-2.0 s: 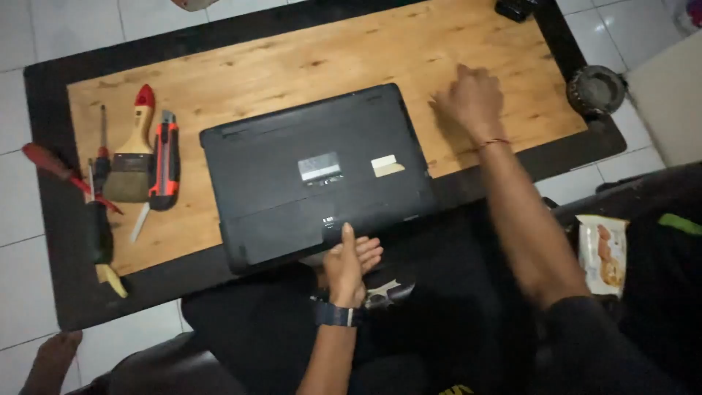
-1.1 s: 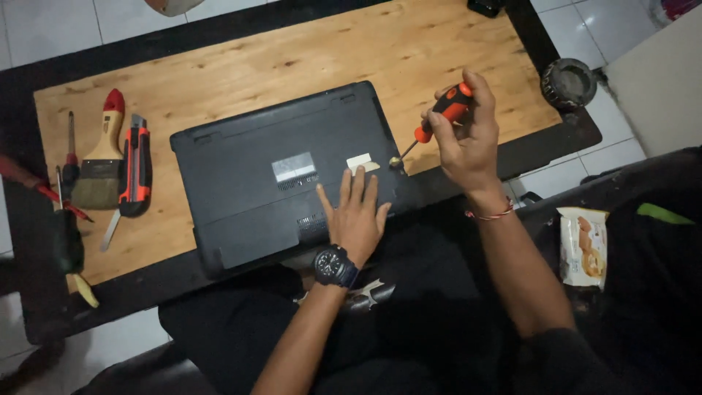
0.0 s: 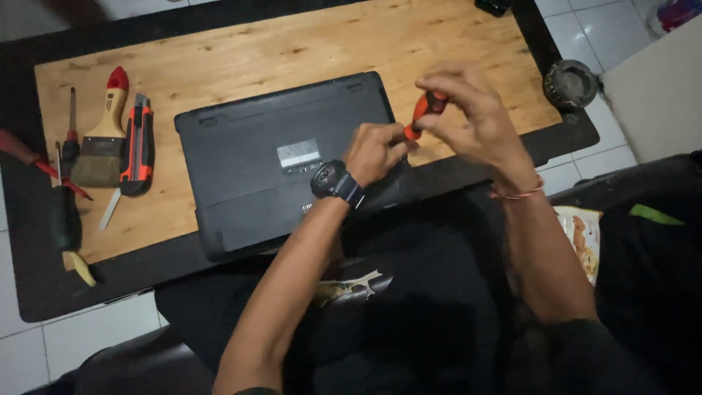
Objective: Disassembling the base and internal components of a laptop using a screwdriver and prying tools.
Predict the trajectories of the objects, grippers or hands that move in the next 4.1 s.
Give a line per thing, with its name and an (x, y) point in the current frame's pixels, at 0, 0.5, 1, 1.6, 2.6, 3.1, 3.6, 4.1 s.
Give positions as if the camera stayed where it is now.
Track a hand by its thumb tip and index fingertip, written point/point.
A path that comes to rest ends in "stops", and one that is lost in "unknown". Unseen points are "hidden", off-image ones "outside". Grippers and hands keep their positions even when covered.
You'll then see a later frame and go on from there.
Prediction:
orange and black screwdriver: (424, 112) (417, 117) (409, 115) (420, 114) (417, 110) (425, 110) (427, 109) (432, 114)
left hand: (417, 145)/(409, 146) (392, 198)/(373, 164) (401, 149)/(408, 140) (417, 150)/(403, 147) (409, 148)/(395, 152) (408, 142)/(404, 149) (420, 144)/(410, 145) (393, 164)/(397, 158)
right hand: (419, 119)/(418, 84) (433, 95)/(418, 74) (406, 101)/(405, 75) (404, 101)/(411, 72) (398, 102)/(408, 73) (401, 106)/(418, 64) (403, 105)/(430, 58) (414, 124)/(438, 71)

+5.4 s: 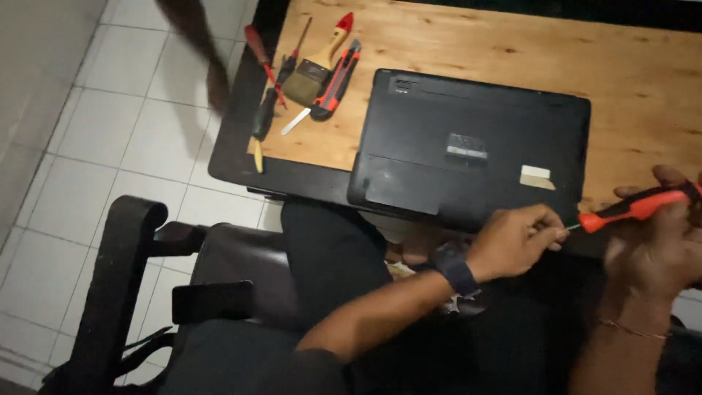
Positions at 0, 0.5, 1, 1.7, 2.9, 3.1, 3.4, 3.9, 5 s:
orange and black screwdriver: (625, 212) (654, 220) (696, 235) (639, 166) (560, 255) (559, 248) (562, 249) (653, 288) outside
black laptop access panel: (461, 194) (461, 194) (461, 194) (461, 194) (458, 193) (458, 194) (456, 191) (482, 238) (675, 145)
left hand: (563, 230)/(562, 235) (557, 224)/(557, 225) (593, 235)/(598, 219) (364, 207)/(360, 176) (368, 211)/(370, 169) (373, 209)/(375, 166) (371, 202)/(373, 176) (373, 171)/(368, 150) (392, 202)/(366, 168)
right hand: (672, 198)/(671, 184) (694, 257)/(669, 208) outside (622, 167)/(644, 154) (541, 257)/(549, 212) (541, 250)/(552, 214) (529, 249)/(549, 218) (597, 275)/(618, 271) (688, 172)/(677, 182)

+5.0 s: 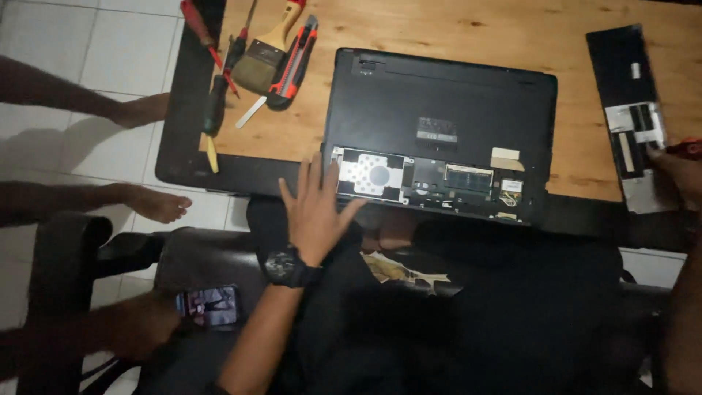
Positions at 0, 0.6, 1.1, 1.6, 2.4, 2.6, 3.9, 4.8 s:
black laptop: (439, 135) (439, 135) (432, 143) (432, 144) (435, 141) (435, 138) (434, 144) (434, 150)
long black laptop battery: (448, 66) (448, 66) (448, 66) (448, 66) (448, 66) (448, 66) (427, 72) (439, 75)
left hand: (366, 200)/(336, 164) (352, 100)/(332, 75) (369, 75)/(360, 54) (372, 73)/(360, 43) (346, 60)/(348, 50) (344, 59)/(348, 50) (395, 72)/(380, 61) (373, 79)/(365, 60)
right hand: (642, 144)/(632, 154) (624, 98)/(693, 65) (532, 90)/(531, 75) (524, 83)/(526, 78) (540, 57)/(526, 78) (532, 71)/(524, 80) (458, 82)/(463, 73) (415, 82)/(427, 68)

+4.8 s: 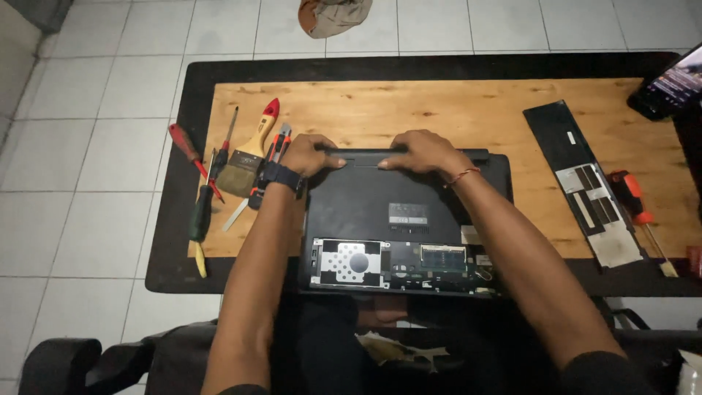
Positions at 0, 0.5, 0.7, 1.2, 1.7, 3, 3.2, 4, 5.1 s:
orange and black screwdriver: (634, 203) (634, 203) (634, 203) (634, 203) (634, 203) (640, 239) (641, 244) (482, 277) (411, 257)
long black laptop battery: (401, 156) (416, 124) (467, 120) (585, 160) (599, 194) stops
left hand: (344, 163)/(336, 147) (349, 179)/(316, 141) (342, 278)/(317, 230) (345, 291)/(300, 240) (348, 282)/(296, 242) (364, 294)/(332, 264) (393, 310)/(365, 273) (385, 296)/(393, 277) (393, 274)/(401, 272)
right hand: (380, 166)/(390, 150) (395, 146)/(393, 113) (455, 130)/(465, 119) (571, 166)/(598, 148) (559, 217)/(561, 199) unknown

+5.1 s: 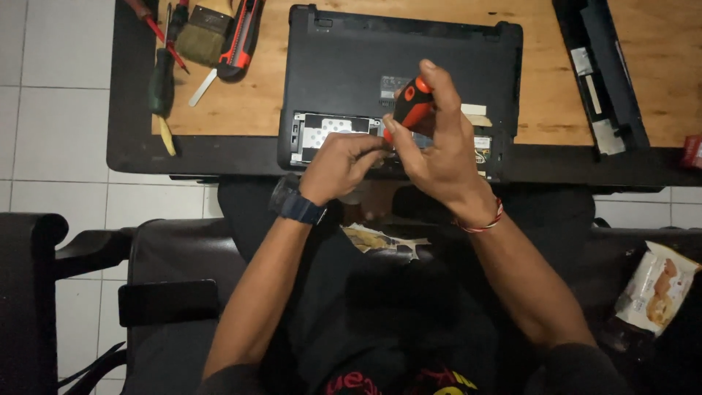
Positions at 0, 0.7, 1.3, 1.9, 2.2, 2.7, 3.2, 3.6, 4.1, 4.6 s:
orange and black screwdriver: (408, 110) (409, 121) (397, 130) (409, 122) (407, 122) (411, 117) (458, 98) (508, 94) (494, 119) (507, 151)
left hand: (383, 153)/(392, 152) (381, 156)/(394, 150) (381, 156)/(371, 165) (379, 156)/(381, 151) (378, 155)/(375, 153) (379, 150)/(383, 145) (375, 176)/(371, 152) (366, 156)/(366, 151) (424, 182)/(413, 149) (324, 171)/(288, 161)
right hand: (389, 122)/(424, 69) (377, 137)/(412, 89) (379, 126)/(363, 94) (370, 125)/(387, 75) (369, 130)/(392, 73) (375, 132)/(407, 70) (424, 103)/(490, 36) (499, 70)/(562, 40) (501, 94)/(544, 75) (504, 130)/(548, 96)

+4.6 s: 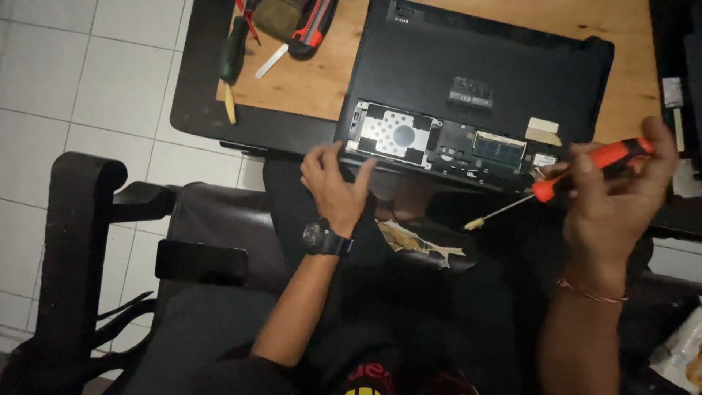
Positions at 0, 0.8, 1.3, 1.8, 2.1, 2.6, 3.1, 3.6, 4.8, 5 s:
orange and black screwdriver: (581, 173) (390, 87) (387, 87) (382, 93) (378, 102) (358, 96) (342, 99) (338, 95) (357, 90) (386, 80)
left hand: (376, 161)/(342, 145) (362, 140)/(365, 136) (361, 137)/(365, 136) (357, 138)/(361, 140) (352, 136)/(360, 119) (344, 138)/(354, 128) (342, 155)/(351, 125) (339, 138)/(345, 111) (359, 130)/(357, 114) (347, 148)/(347, 118)
right hand: (583, 150)/(644, 122) (366, 84)/(408, 31) (361, 85)/(398, 36) (349, 101)/(386, 51) (346, 108)/(379, 61) (331, 98)/(350, 49) (323, 114)/(312, 79) (338, 80)/(319, 55) (327, 102)/(342, 43) (358, 86)/(388, 19)

